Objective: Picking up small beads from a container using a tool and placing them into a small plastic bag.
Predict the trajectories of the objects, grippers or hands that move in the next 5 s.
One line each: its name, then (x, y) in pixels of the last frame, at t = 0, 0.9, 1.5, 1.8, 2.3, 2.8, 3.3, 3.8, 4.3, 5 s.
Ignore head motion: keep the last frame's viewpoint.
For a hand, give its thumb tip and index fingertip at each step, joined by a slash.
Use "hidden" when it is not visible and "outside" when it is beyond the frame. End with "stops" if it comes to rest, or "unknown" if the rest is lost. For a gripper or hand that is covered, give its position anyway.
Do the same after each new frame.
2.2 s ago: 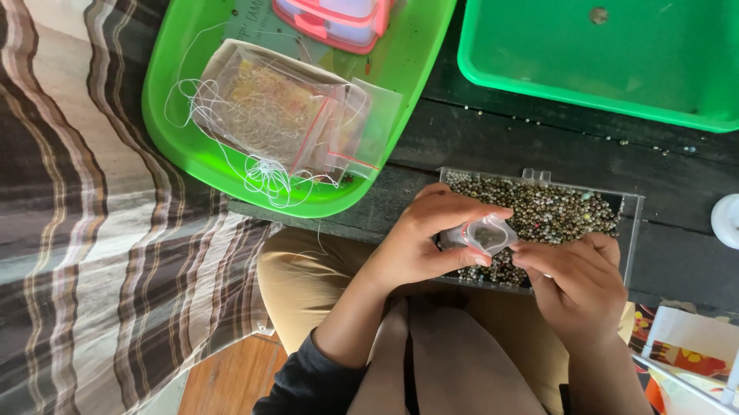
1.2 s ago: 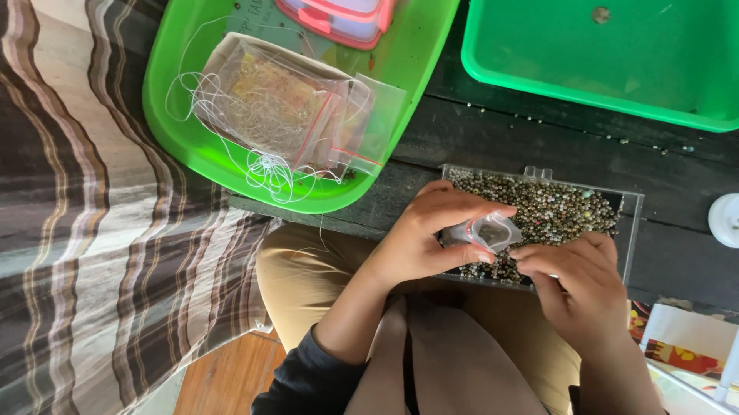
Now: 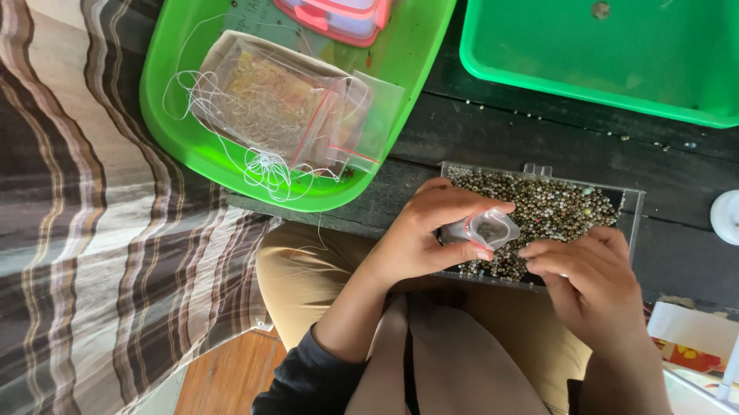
metal tweezers: (559, 273) (552, 263) (547, 261) (558, 274) (535, 260) (558, 264) (546, 287) (533, 286) (559, 260) (557, 282)
right hand: (546, 256)/(534, 273) (536, 258)/(528, 261) (568, 256)/(567, 280) (539, 257)/(526, 275) (525, 252)/(513, 258) (584, 259)/(566, 279) (528, 275)/(520, 285) (524, 276)/(513, 283) (586, 253)/(572, 279) (544, 250)/(525, 268)

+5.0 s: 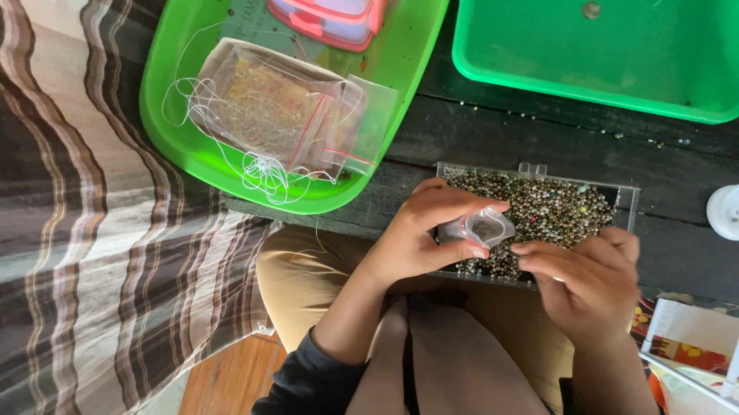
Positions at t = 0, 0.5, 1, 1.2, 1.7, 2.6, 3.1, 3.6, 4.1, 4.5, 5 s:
metal tweezers: (554, 278) (537, 265) (551, 263) (574, 250) (544, 257) (556, 237) (538, 247) (575, 244) (559, 239) (567, 240) (567, 232)
right hand: (540, 246)/(522, 264) (528, 246)/(514, 259) (577, 270)/(567, 285) (596, 248)/(585, 271) (531, 243)/(521, 254) (581, 240)/(576, 251) (529, 240)/(520, 245) (572, 232)/(562, 244) (543, 230)/(533, 238) (563, 228)/(550, 241) (555, 222)/(548, 228)

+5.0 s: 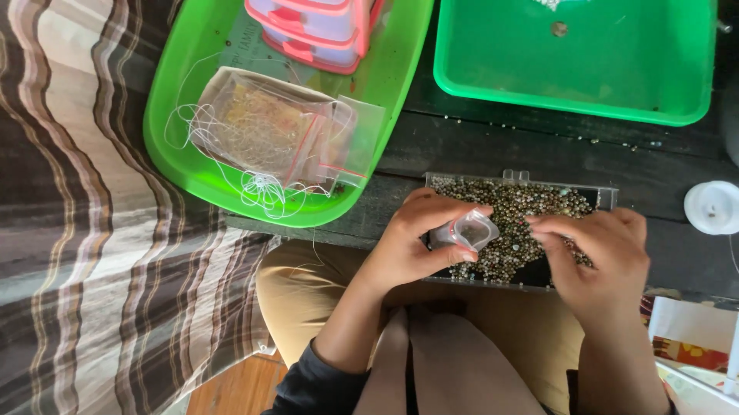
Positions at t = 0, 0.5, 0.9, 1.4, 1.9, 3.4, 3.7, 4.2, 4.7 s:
metal tweezers: (552, 233) (542, 234) (557, 236) (553, 236) (548, 236) (578, 226) (561, 223) (592, 226) (568, 206)
right hand: (540, 224)/(534, 230) (531, 225)/(522, 231) (552, 227)/(542, 243) (543, 223)/(538, 231) (552, 227)/(539, 241) (564, 213)/(554, 223) (555, 212)/(540, 221) (583, 210)/(572, 222) (556, 196)/(544, 206)

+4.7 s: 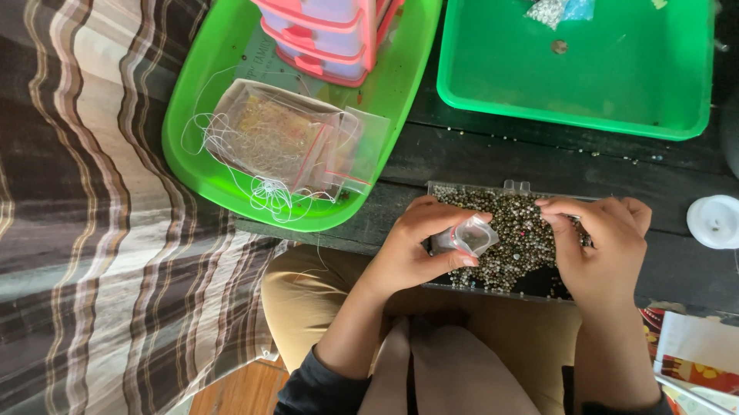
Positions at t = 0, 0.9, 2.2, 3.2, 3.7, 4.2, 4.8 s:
metal tweezers: (567, 216) (560, 222) (550, 216) (558, 238) (541, 238) (559, 242) (550, 242)
right hand: (555, 205)/(544, 215) (556, 214)/(545, 226) (543, 211)/(532, 210) (553, 242)/(562, 236) (531, 241)/(529, 236) (541, 245)/(549, 244) (538, 240)/(543, 245)

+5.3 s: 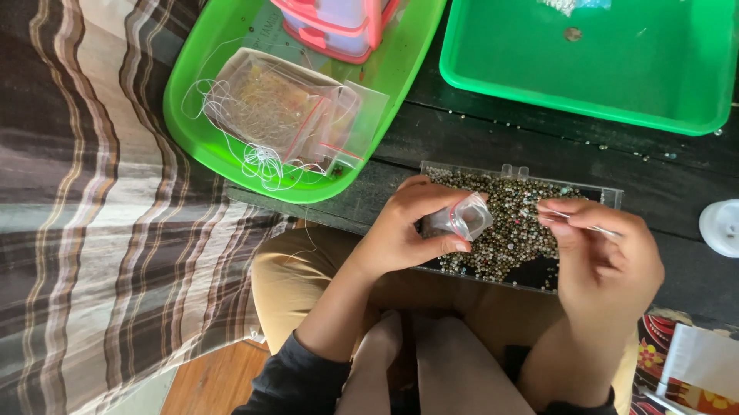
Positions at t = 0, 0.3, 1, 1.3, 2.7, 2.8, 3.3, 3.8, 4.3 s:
metal tweezers: (577, 221) (533, 225) (526, 232) (531, 226) (526, 234) (532, 235) (523, 238) (547, 233) (546, 224)
right hand: (561, 218)/(574, 223) (526, 221)/(515, 221) (535, 223)/(530, 242) (525, 223)/(512, 222) (516, 230)/(505, 231) (523, 229)/(511, 232) (539, 237)/(533, 251) (556, 235)/(575, 242) (537, 221)/(533, 220)

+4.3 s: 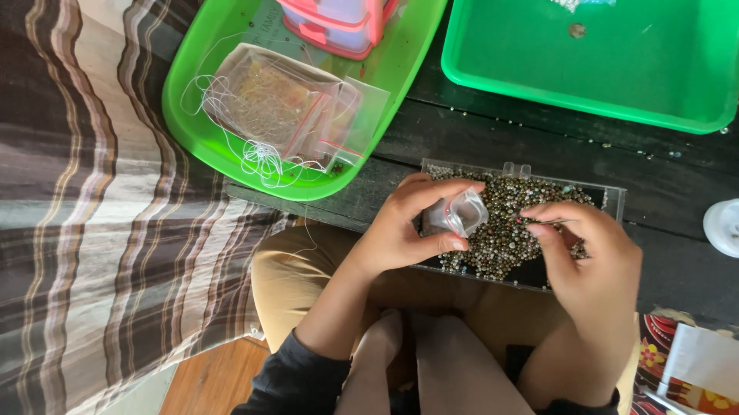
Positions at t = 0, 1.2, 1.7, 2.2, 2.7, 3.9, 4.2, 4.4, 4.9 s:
metal tweezers: (548, 222) (529, 234) (532, 236) (514, 232) (526, 234) (518, 225) (539, 238) (527, 237) (528, 237)
left hand: (470, 250)/(477, 191) (470, 254)/(479, 204) (467, 253)/(476, 201) (466, 251)/(475, 202) (469, 252)/(477, 206) stops
right hand: (540, 219)/(535, 218) (548, 233)/(553, 246) (520, 228)/(519, 239) (497, 227)/(496, 234) (543, 226)/(546, 248) (541, 224)/(533, 248) (529, 232)/(522, 246) (518, 232)/(512, 241) (521, 234)/(513, 239)

